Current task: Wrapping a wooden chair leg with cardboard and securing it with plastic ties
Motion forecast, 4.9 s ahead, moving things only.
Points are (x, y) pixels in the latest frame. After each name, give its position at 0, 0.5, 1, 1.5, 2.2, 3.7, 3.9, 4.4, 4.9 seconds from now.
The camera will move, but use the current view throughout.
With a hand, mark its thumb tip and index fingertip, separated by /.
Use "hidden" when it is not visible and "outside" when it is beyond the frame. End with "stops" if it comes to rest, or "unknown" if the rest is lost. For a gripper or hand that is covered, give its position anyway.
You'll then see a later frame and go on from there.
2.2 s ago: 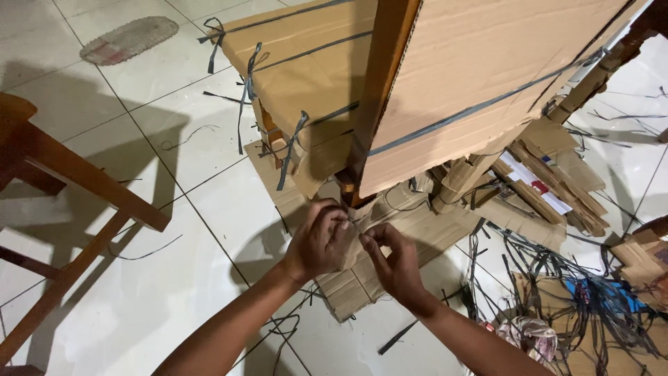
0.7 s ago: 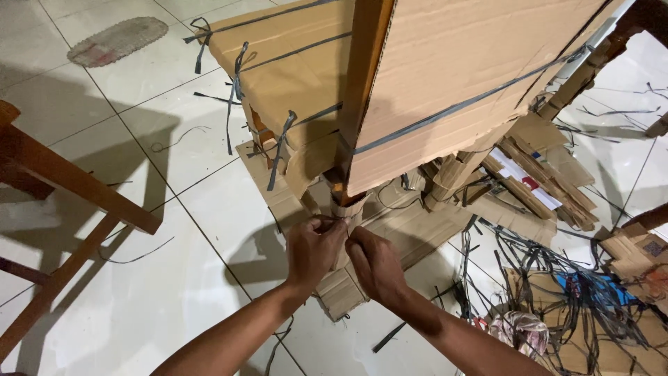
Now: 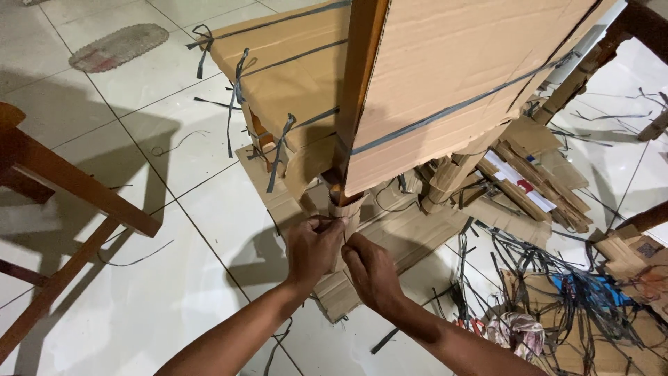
left hand: (343, 220)/(344, 232) (331, 227)/(336, 228) (346, 229)/(334, 235) (345, 222)/(333, 229) (351, 218)/(337, 208) (351, 243)/(339, 231) (353, 245)/(350, 242) (346, 252)/(353, 247) (344, 264)/(320, 233)
right hand: (348, 251)/(349, 262) (351, 246)/(356, 261) (344, 247)/(355, 263) (342, 238)/(355, 240) (346, 238)/(346, 249) (358, 259)/(351, 241) (365, 258)/(356, 244) (418, 326)/(405, 321) (393, 338)/(387, 332)

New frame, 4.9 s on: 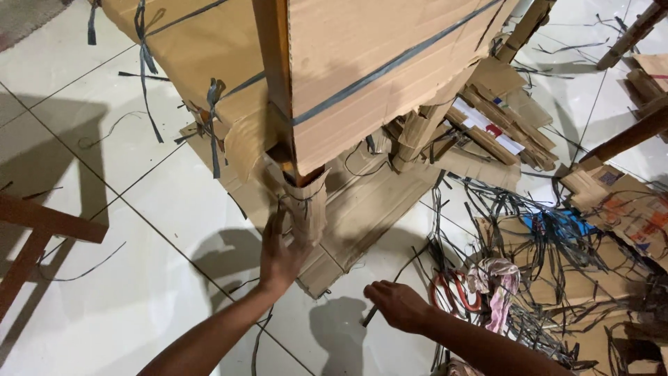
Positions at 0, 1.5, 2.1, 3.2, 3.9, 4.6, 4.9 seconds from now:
wide black plastic strip: (372, 313) (381, 306) hidden (404, 324) stops
thin black plastic tie: hidden hidden hidden (377, 282) (339, 262) (343, 285) (361, 272)
left hand: (317, 240)/(286, 211) (301, 339)/(308, 325) (336, 338)/(350, 313) (373, 279)/(374, 275) (313, 245)/(316, 258) (339, 278)/(335, 291) (326, 276)/(324, 290)
right hand: (377, 301)/(370, 297) (399, 300)/(384, 295) (375, 321)/(371, 315) (376, 291)/(377, 292) (366, 271)/(364, 281) (355, 291)/(356, 300) (368, 280)/(371, 290)

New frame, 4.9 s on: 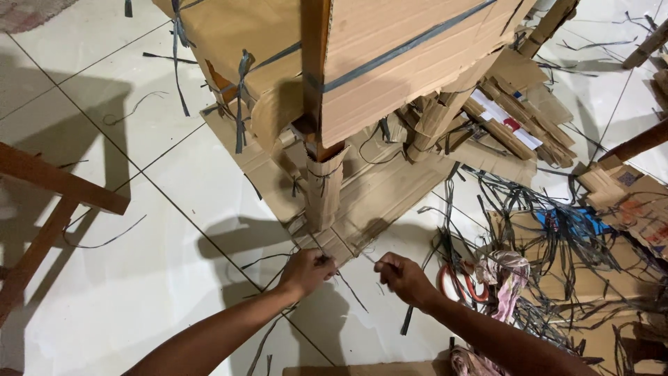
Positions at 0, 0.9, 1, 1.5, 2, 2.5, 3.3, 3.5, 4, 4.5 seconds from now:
thin black plastic tie: (371, 259) (367, 192) (359, 189) (356, 180) (288, 184) (287, 204) (284, 212) (311, 216) (320, 214) (331, 213)
left hand: (336, 260)/(333, 274) (333, 205)/(308, 184) (335, 201)/(310, 181) (344, 200)/(307, 177) (337, 206)/(341, 199) (333, 213)/(325, 199) (317, 201)/(312, 188) (306, 208)/(308, 205) (310, 212)/(311, 216) (320, 210)/(321, 220)
right hand: (377, 267)/(379, 276) (381, 210)/(372, 208) (373, 206)/(364, 201) (363, 181)/(361, 185) (335, 189)/(328, 186) (322, 209)/(324, 197) (316, 207)/(325, 204) (313, 209)/(316, 198) (314, 210)/(321, 199) (335, 206)/(338, 199)

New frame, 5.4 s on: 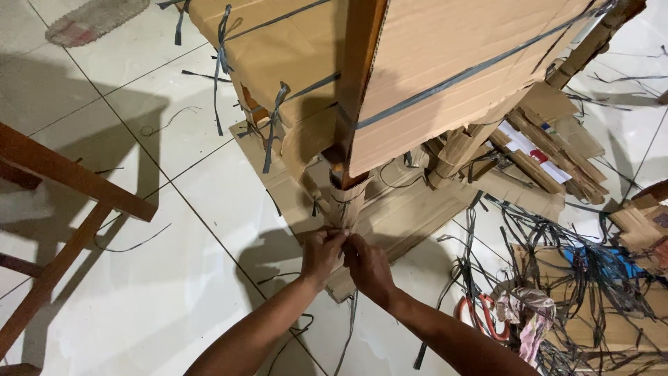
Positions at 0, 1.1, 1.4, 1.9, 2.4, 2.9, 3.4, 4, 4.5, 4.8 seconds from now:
left hand: (350, 229)/(348, 243) (345, 248)/(352, 245) (345, 249)/(351, 240) (351, 244)/(347, 243) (349, 246)/(345, 246) (337, 242)/(337, 244) (331, 238)/(335, 243) (335, 231)/(335, 235) (336, 230)/(334, 229) (337, 235)/(332, 230)
right hand: (347, 254)/(344, 248) (341, 237)/(342, 237) (343, 237)/(345, 236) (353, 240)/(352, 232) (347, 234)/(345, 231) (349, 236)/(344, 231) (349, 242)/(340, 238) (341, 239)/(339, 238) (340, 235)/(344, 236) (340, 235)/(339, 234)

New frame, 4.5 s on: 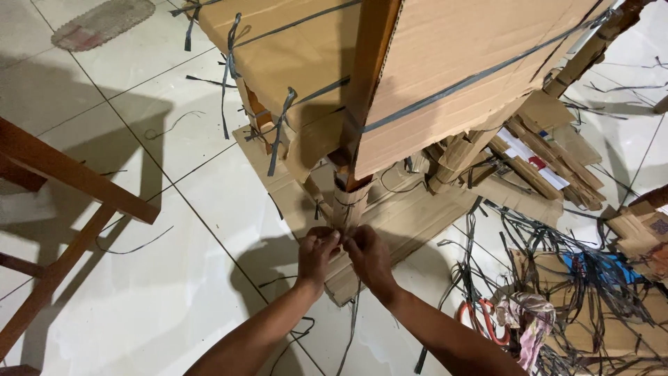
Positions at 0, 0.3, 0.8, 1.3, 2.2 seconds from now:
left hand: (339, 232)/(336, 231) (340, 237)/(334, 232) (344, 246)/(340, 237) (333, 242)/(330, 241) (331, 221)/(330, 222)
right hand: (343, 237)/(346, 238) (343, 237)/(342, 236) (348, 247)/(344, 245) (345, 247)/(346, 242) (359, 253)/(357, 254)

